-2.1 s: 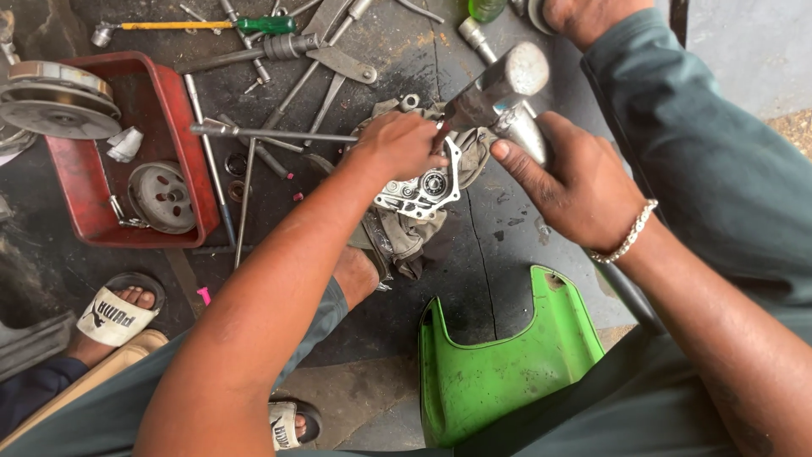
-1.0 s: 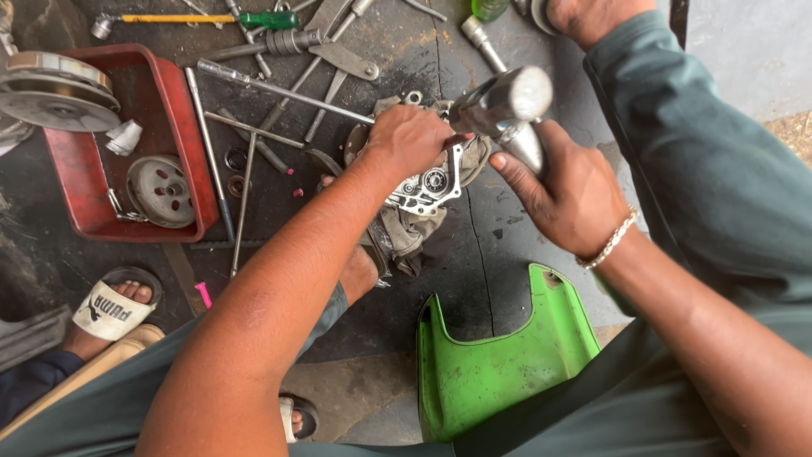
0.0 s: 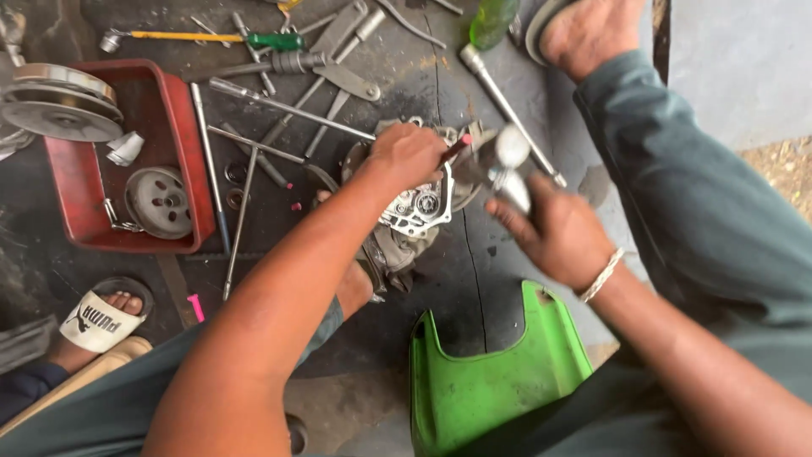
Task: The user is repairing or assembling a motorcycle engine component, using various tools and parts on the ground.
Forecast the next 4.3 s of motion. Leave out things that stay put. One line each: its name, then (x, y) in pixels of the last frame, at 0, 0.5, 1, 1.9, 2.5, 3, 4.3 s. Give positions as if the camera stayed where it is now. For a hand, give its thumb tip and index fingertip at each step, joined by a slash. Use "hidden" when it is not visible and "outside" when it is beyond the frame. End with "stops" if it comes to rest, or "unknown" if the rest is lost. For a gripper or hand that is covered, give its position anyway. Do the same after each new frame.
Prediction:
steel hammer: (518, 197) (530, 176) (674, 140) (559, 162) (541, 166) (523, 186) (529, 170)
red-handled T-wrench: (355, 132) (356, 131) (353, 133) (333, 144) (342, 140) (350, 133) (315, 135)
left hand: (432, 171)/(431, 161) (436, 175)/(423, 173) (429, 179)/(427, 173) (440, 171)/(427, 165) (435, 176)/(420, 168) (435, 177)/(424, 171) (343, 121)/(317, 86)
right hand: (491, 210)/(524, 198) (498, 183)/(533, 173) (574, 168)/(591, 159) (523, 138)/(542, 160) (502, 157)/(538, 168) (493, 191)/(534, 187) (518, 189)/(533, 152)

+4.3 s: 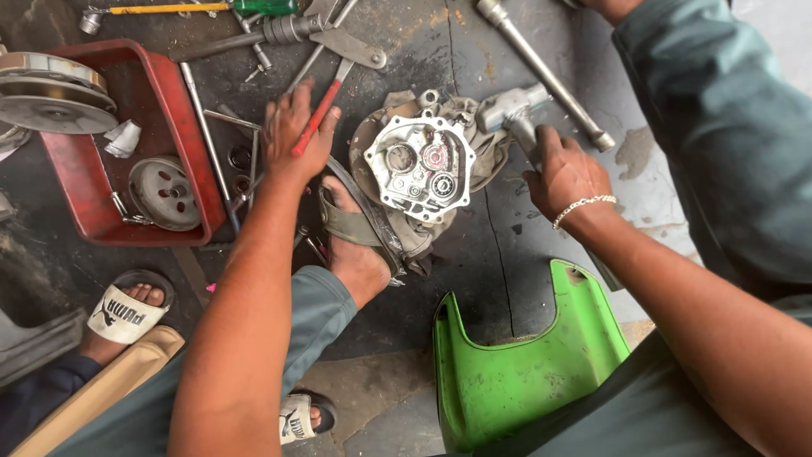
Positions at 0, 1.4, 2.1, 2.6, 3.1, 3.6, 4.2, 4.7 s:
steel hammer: (539, 155) (539, 157) (535, 155) (535, 153) (533, 160) (537, 168) (542, 159) (555, 149)
red-handled T-wrench: (311, 127) (291, 151) stops
left hand: (336, 113)/(306, 76) (435, 170)/(427, 151) (427, 172)/(416, 146) (421, 167)/(417, 151) (424, 171)/(423, 167) (335, 118)/(323, 113) (301, 133)/(289, 112) (117, 277)/(87, 230)
right hand: (527, 176)/(543, 135) (529, 184)/(546, 134) (529, 181)/(545, 135) (525, 179)/(541, 142) (523, 183)/(533, 118) (531, 187)/(533, 126) (533, 180)/(534, 117) (543, 163)/(546, 104)

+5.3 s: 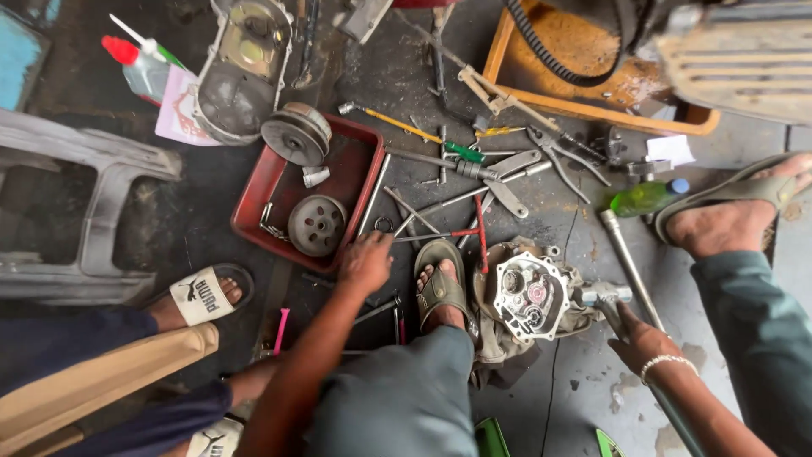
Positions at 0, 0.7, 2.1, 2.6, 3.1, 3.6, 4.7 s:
steel hammer: (624, 330) (629, 314) (633, 294) (634, 301) (608, 320) stops
red-handled T-wrench: (444, 235) (444, 235) (426, 184) (400, 182) stops
silver engine casing: (529, 294) (529, 294) (529, 294) (529, 294) (526, 267) stops
silver T-handle wrench: hidden (341, 320) (341, 320) (410, 205) (401, 239) (357, 336) (343, 338)
left hand: (392, 256)/(389, 238) (492, 264)/(490, 250) (441, 190)/(434, 171) (422, 212)/(413, 199) (455, 233)/(447, 221) (378, 302)/(369, 292) (372, 316)/(365, 302)
right hand: (610, 342)/(620, 297) (619, 331)/(629, 292) (629, 318)/(634, 275) (639, 326)/(620, 302) (543, 247)/(548, 232) (479, 220)/(464, 203) (502, 222)/(484, 209)

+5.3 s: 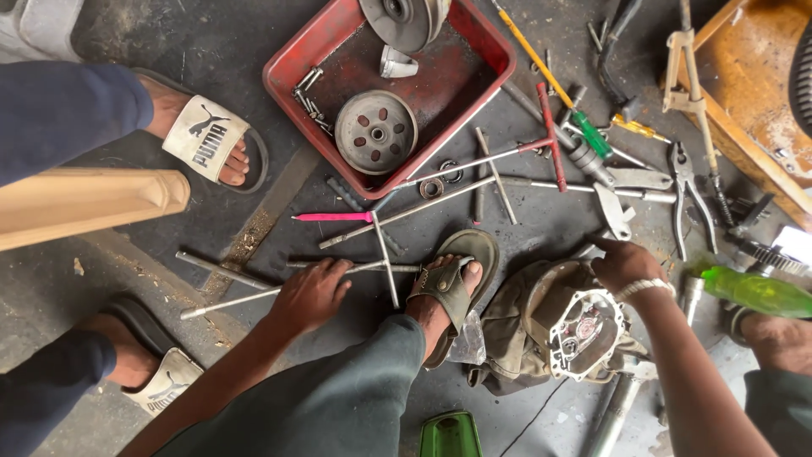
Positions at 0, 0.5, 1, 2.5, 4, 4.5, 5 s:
steel hammer: (619, 406) (619, 406) (619, 406) hidden (563, 395) (600, 423) outside
silver T-handle wrench: (304, 284) (304, 276) (321, 250) stops
left hand: (347, 283)/(345, 263) (339, 280)/(332, 266) outside (226, 344)/(221, 335) (562, 142)/(494, 177) outside outside
right hand: (594, 260)/(587, 237) (627, 431)/(624, 389) (591, 434)/(591, 387) (585, 410)/(587, 391) (546, 397)/(567, 394) (564, 388)/(574, 386) outside

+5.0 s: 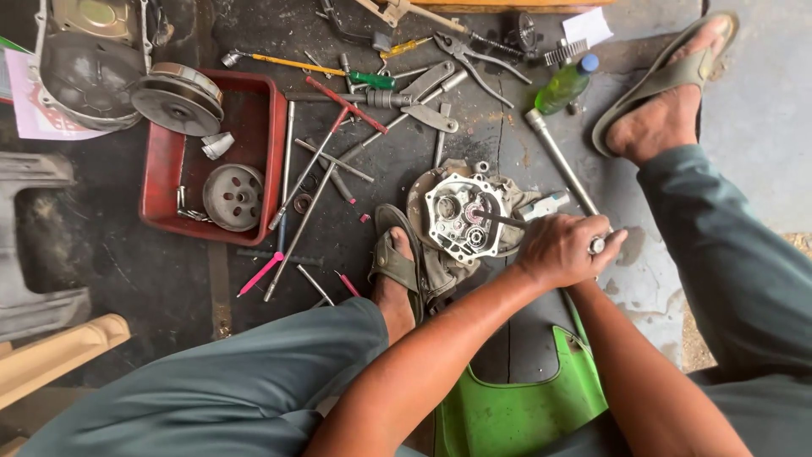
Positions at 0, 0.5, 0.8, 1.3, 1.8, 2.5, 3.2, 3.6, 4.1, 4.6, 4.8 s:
steel hammer: (553, 222) (576, 266) (604, 247) (634, 261) (687, 272) (646, 264) (638, 262) (612, 274) (574, 288) stops
long steel punch rod: (533, 228) (526, 218) (513, 219) (510, 220) (517, 218) (506, 217) (513, 231) (463, 132) (370, 172) (381, 180) (381, 180)
left hand: (625, 236)/(594, 242) (613, 217)/(581, 232) (598, 210)/(574, 222) (576, 204)/(563, 219) (590, 209)/(569, 221) (573, 207)/(559, 216) (570, 226)/(556, 231) (494, 103)/(486, 105) (383, 167)/(368, 171) (373, 161)/(361, 160) (379, 153)/(367, 150)
right hand: (607, 219)/(573, 235) (598, 213)/(565, 223) (576, 204)/(574, 212) (615, 258)/(625, 251) (654, 269)/(660, 269) (616, 270)/(634, 257) (619, 255)/(629, 242) (588, 253)/(594, 254) (557, 282)/(550, 272) (559, 281)/(550, 275) (562, 274)/(550, 273)

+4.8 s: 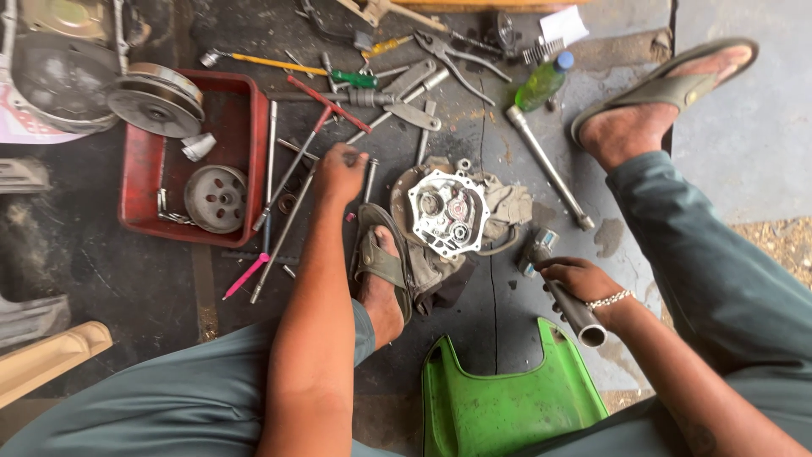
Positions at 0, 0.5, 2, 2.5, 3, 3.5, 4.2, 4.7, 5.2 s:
steel hammer: (556, 282) (548, 282) (541, 273) (540, 287) (540, 279) (552, 246) (553, 262) (563, 278) (550, 275)
steel gear shaft: (543, 52) (543, 52) (543, 52) (543, 52) (543, 52) (529, 50) (532, 110) (535, 171) (480, 136)
left hand: (364, 154)/(352, 152) (416, 140)/(403, 134) (396, 181)/(393, 154) (439, 238)/(439, 220) (547, 166)/(547, 159) (549, 92)/(543, 76) (663, 24)/(661, 18) (525, 156)/(516, 139) (470, 130)/(466, 124)
right hand: (548, 272)/(536, 271) (537, 273)/(530, 267) (521, 263)/(526, 263) (523, 295)/(522, 267) (540, 303)/(539, 277) (608, 96)/(611, 90) (556, 270)/(548, 249) (561, 286)/(543, 262) (550, 283)/(533, 260)

